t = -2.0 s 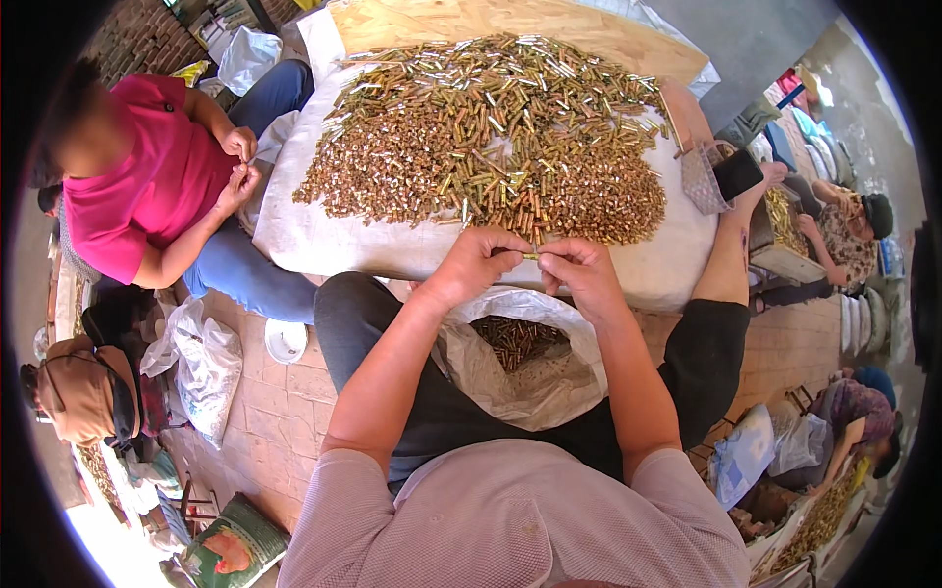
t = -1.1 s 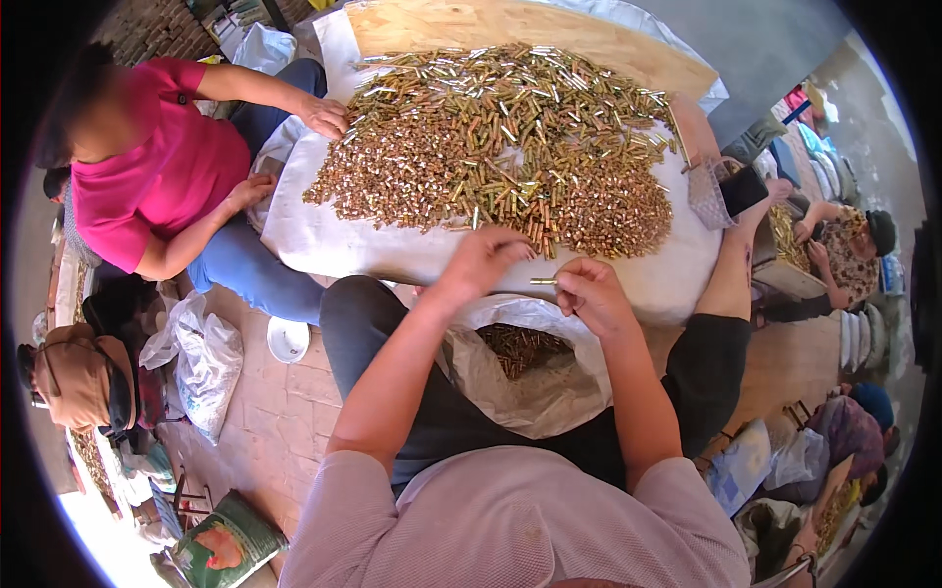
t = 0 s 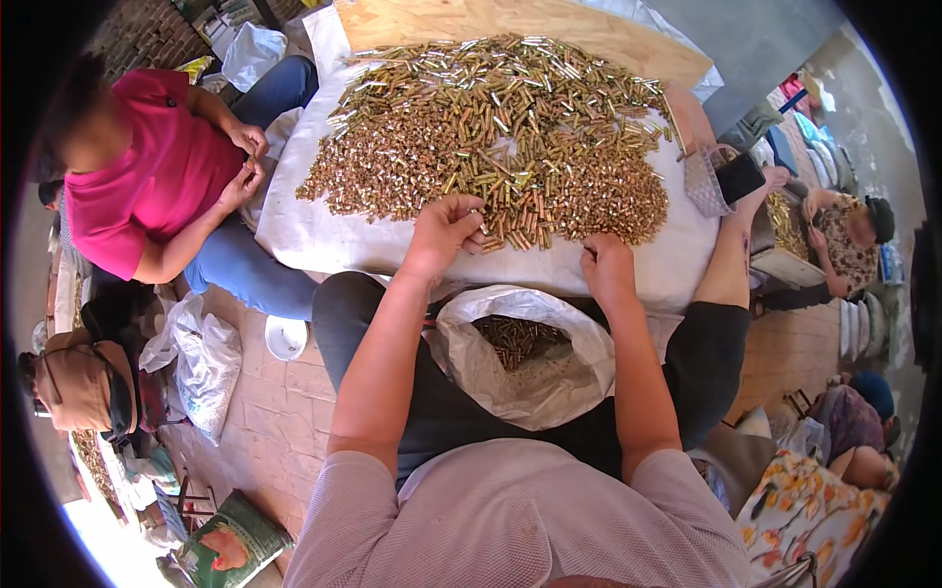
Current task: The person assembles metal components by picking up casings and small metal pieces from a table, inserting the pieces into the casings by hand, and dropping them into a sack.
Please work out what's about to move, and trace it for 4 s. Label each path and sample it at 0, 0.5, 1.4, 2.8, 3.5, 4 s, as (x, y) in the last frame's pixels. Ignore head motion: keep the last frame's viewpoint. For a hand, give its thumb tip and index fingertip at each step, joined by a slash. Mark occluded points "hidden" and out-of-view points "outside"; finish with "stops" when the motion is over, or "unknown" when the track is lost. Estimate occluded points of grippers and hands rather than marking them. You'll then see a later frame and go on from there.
brass casing: (477, 215) (528, 249) (549, 260) hidden hidden hidden
left hand: (477, 217)/(480, 209) (521, 237)/(521, 236) (541, 250)/(543, 250) (479, 224)/(474, 216) (527, 252)/(525, 244) (518, 229)/(518, 228)
right hand: (589, 252)/(589, 249) (554, 255)/(556, 248) (562, 258)/(561, 259) (594, 248)/(592, 241) (597, 254)/(599, 253) (580, 253)/(580, 251)

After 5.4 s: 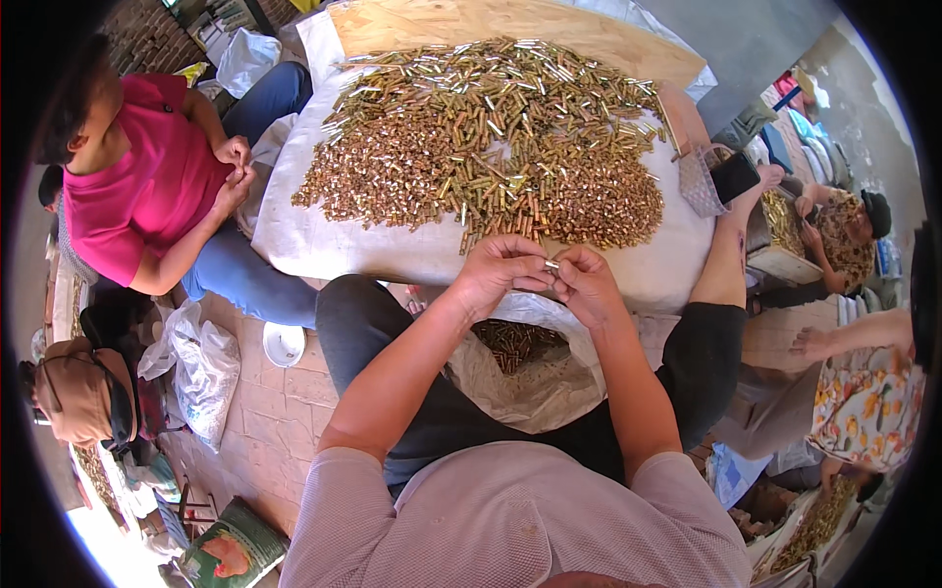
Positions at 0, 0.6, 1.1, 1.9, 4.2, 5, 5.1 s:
left hand: (539, 257)/(543, 254) (465, 241)/(462, 234) (469, 225)/(470, 215) (519, 239)/(516, 233) (460, 216)/(452, 202) (507, 230)/(509, 220) (512, 234)/(516, 222)
right hand: (563, 258)/(559, 259) (578, 275)/(576, 273) (606, 253)/(611, 249) (564, 255)/(561, 254) (531, 306)/(533, 303) (591, 255)/(591, 255) (588, 256)/(587, 258)

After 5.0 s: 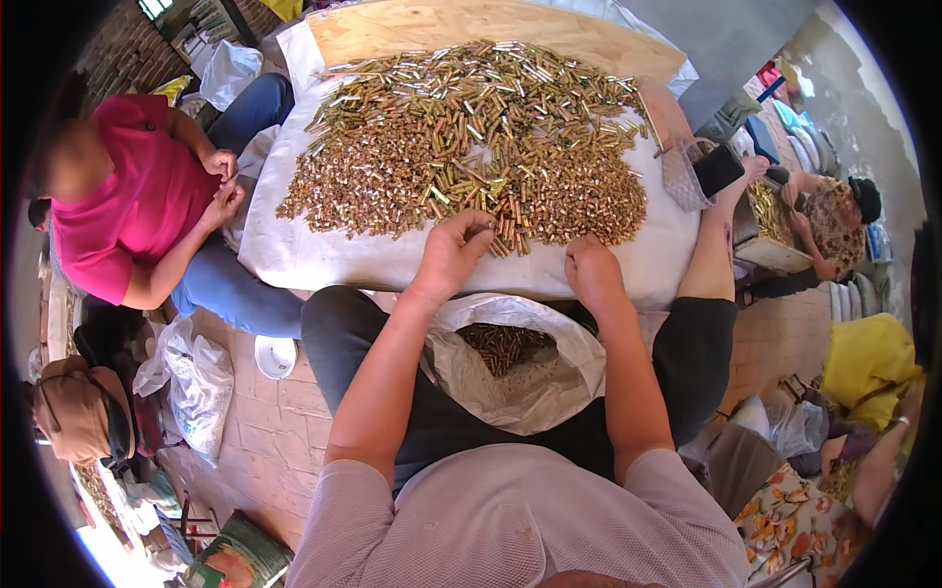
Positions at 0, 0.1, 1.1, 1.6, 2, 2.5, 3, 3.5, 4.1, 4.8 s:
brass casing: (490, 225) (498, 231) (532, 259) (537, 260) (537, 259) (544, 257) (541, 257) (524, 259) hidden hidden
left hand: (489, 235)/(491, 225) (495, 238)/(498, 226) (526, 261)/(531, 254) (524, 264)/(528, 256) (526, 265)/(530, 257) (537, 263)/(540, 257) (533, 264)/(537, 257) (518, 254)/(520, 246) (463, 254)/(456, 243) (495, 251)/(497, 245)
right hand: (575, 255)/(576, 256) (573, 256)/(572, 259) (549, 251)/(544, 251) (550, 249)/(545, 250) (547, 252)/(540, 251) (557, 251)/(550, 256) (557, 247)/(544, 251) (545, 254)/(539, 258) (591, 257)/(591, 253) (576, 248)/(576, 245)

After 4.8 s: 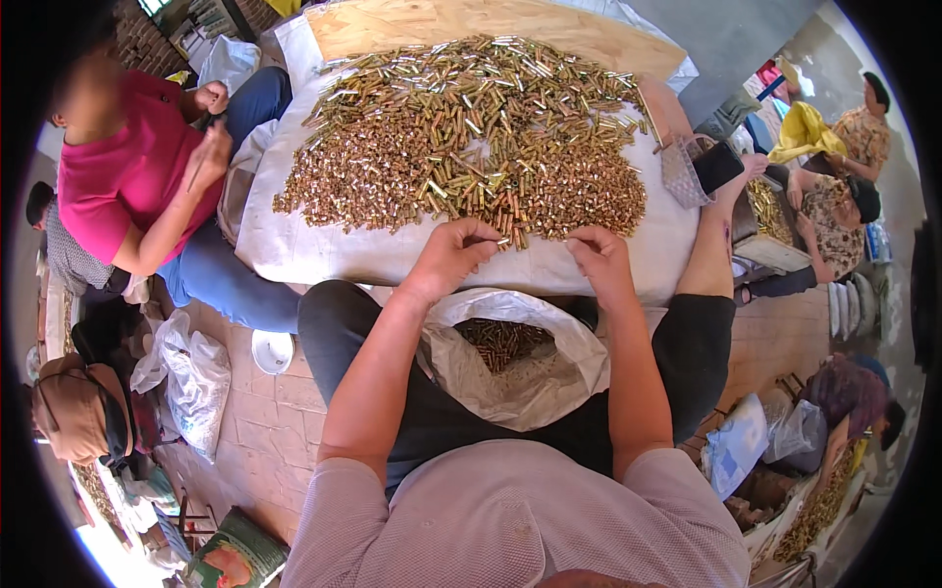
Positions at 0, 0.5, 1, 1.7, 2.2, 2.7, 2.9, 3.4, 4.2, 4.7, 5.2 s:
brass casing: (502, 241) (529, 256) (530, 261) (529, 264) (533, 260) (524, 252) (521, 258) (523, 260) (524, 263) hidden hidden
left hand: (491, 246)/(494, 240) (519, 260)/(523, 254) (520, 262)/(523, 258) (521, 263)/(525, 262) (525, 258)/(529, 256) (515, 250)/(521, 246) (512, 259)/(517, 254) (515, 263)/(518, 258) (516, 269)/(515, 265) (462, 237)/(462, 239) (463, 244)/(460, 237)
right hand: (573, 244)/(573, 241) (549, 249)/(545, 248) (545, 255)/(543, 256) (545, 260)/(541, 262) (548, 256)/(544, 258) (542, 253)/(536, 252) (536, 260)/(529, 256) (539, 266)/(529, 255) (539, 260)/(530, 259) (517, 288)/(511, 287) (562, 255)/(560, 250)

